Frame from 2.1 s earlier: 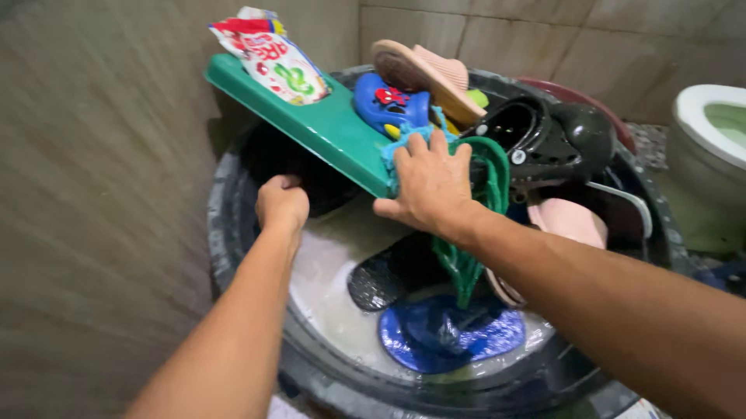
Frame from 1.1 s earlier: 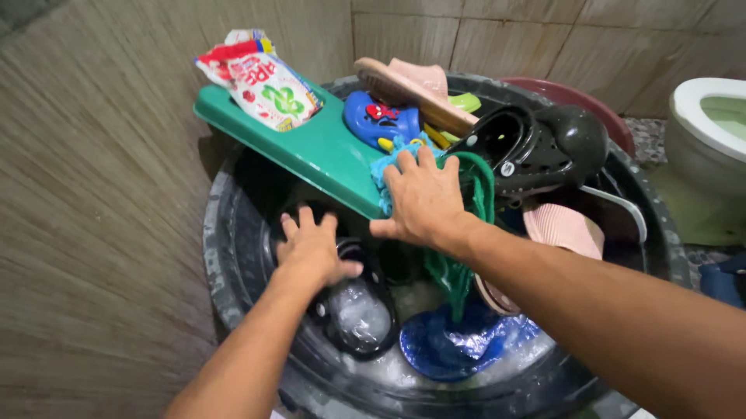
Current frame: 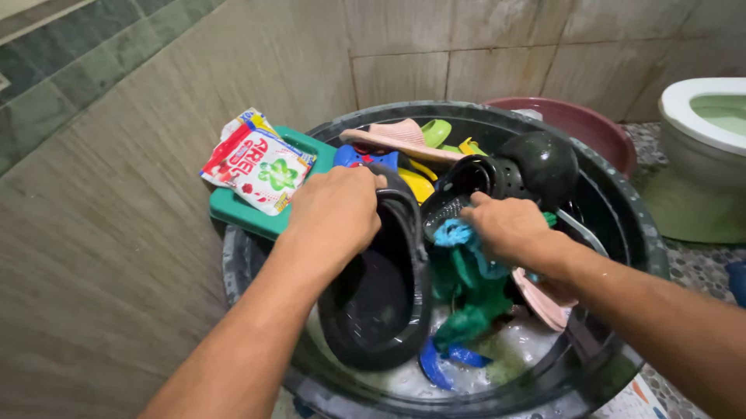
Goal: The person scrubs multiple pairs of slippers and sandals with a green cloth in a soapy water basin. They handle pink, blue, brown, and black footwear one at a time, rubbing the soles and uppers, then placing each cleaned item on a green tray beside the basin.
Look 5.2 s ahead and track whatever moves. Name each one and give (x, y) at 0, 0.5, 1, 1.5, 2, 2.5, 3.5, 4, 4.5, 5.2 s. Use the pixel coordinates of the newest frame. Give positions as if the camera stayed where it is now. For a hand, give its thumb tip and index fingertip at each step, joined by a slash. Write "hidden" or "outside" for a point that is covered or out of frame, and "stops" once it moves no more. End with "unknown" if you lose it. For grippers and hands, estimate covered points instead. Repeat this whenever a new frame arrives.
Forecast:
green and blue mesh cloth: (469, 274) (389, 354) (440, 286) (448, 206) (441, 242) (455, 245) (487, 255) (479, 256) (482, 272) (457, 343)
black clog: (375, 274) (353, 227) (356, 241) (353, 246) (353, 251) (352, 245) (376, 242) (379, 242) (379, 242) (411, 240)
black clog: (511, 180) (511, 180) (511, 180) (511, 180) (511, 180) (511, 180) (511, 180) (431, 339) (364, 328) (356, 323)
left hand: (364, 209)/(375, 190) (340, 217)/(360, 171) (360, 217)/(306, 252) (369, 227)/(356, 248) (417, 247)/(391, 245) (417, 248)/(400, 247) (415, 237)/(387, 233) (448, 314)/(398, 281) (336, 320)/(343, 290) (437, 253)/(417, 243)
right hand: (490, 247)/(462, 223) (414, 354)/(406, 322) (453, 247)/(433, 230) (455, 158)/(450, 141) (397, 213)/(401, 212) (398, 214)/(406, 210) (505, 231)/(507, 231) (504, 247)/(508, 246) (500, 263)/(506, 260) (462, 387)/(442, 358)

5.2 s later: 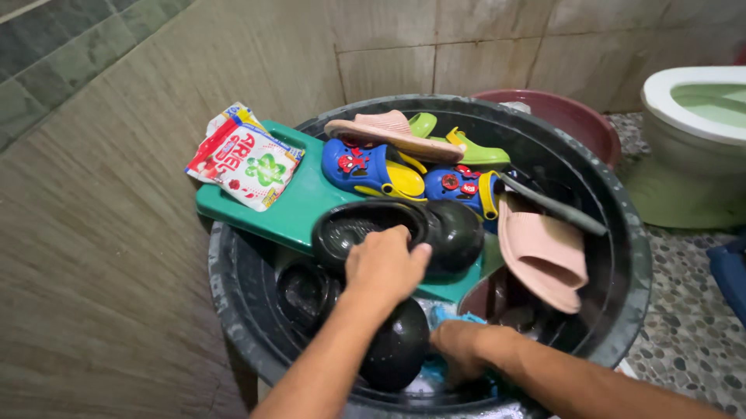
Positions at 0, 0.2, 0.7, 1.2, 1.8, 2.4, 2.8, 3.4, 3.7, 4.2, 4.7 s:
green and blue mesh cloth: (449, 338) (469, 328) (453, 276) (450, 270) (445, 242) (472, 263) (437, 264) (443, 253) (424, 228) (456, 231) (446, 298)
black clog: (399, 236) (401, 239) (385, 234) (391, 233) (371, 235) (363, 232) (352, 236) (348, 239) (342, 241) (360, 241) (352, 237)
left hand: (427, 248)/(406, 239) (444, 251)/(425, 244) (433, 241)/(423, 236) (437, 243)/(425, 229) (432, 243)/(421, 242) (402, 224)/(389, 226) (416, 249)/(402, 246) (418, 245)/(402, 249) (407, 244)/(396, 247) (420, 232)/(402, 241) (357, 187)/(347, 206)
right hand: (455, 381)/(435, 353) (464, 313)/(463, 305) (440, 228)/(438, 216) (449, 228)/(442, 217) (392, 188)/(393, 187) (488, 201)/(471, 189) (418, 200)/(416, 191) (401, 188)/(410, 180) (405, 207)/(415, 191) (452, 229)/(446, 238) (446, 340)/(445, 304)

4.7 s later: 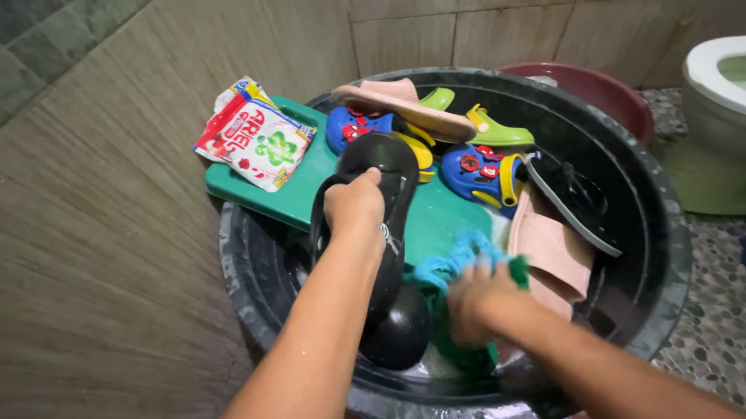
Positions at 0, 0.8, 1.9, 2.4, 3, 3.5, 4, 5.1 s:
green and blue mesh cloth: (466, 285) (485, 248) (455, 209) (509, 184) (526, 144) (403, 182) (409, 188) (494, 223)
black clog: (371, 221) (393, 239) (413, 225) (446, 233) (455, 240) (441, 246) (433, 249) (426, 235)
left hand: (376, 165)/(365, 185) (380, 175)/(395, 179) (402, 174)/(419, 175) (448, 240)/(432, 216) (415, 245)/(403, 236) (394, 231)/(386, 215) (392, 243)/(401, 210) (370, 257)/(373, 208)
right hand: (465, 329)/(465, 292) (498, 237)/(469, 225) (461, 227)/(469, 203) (512, 166)/(519, 153) (533, 115)/(535, 98) (402, 182)/(404, 173) (421, 197)/(422, 182) (481, 184)/(480, 173)

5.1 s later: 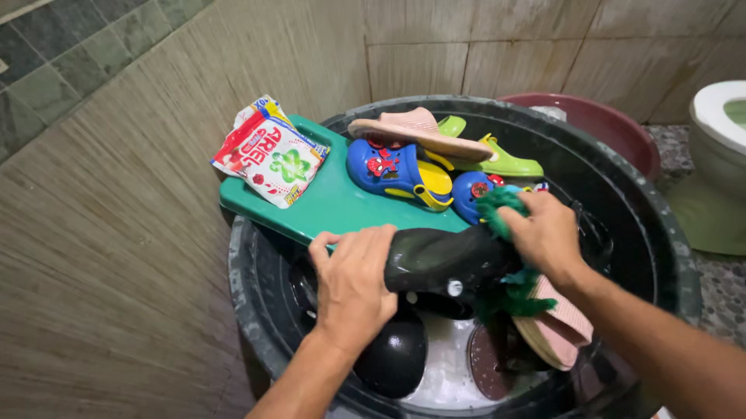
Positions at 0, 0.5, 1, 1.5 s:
green and blue mesh cloth: (508, 250) (518, 259) (494, 231) (528, 237)
black clog: (443, 261) (444, 258) (427, 251) (426, 256)
left hand: (386, 279)/(391, 231) (384, 269)/(386, 229) (391, 278)/(384, 218) (469, 272)/(460, 224)
right hand: (497, 211)/(496, 200) (511, 208)/(506, 199) (495, 216)/(502, 200) (543, 206)/(535, 202)

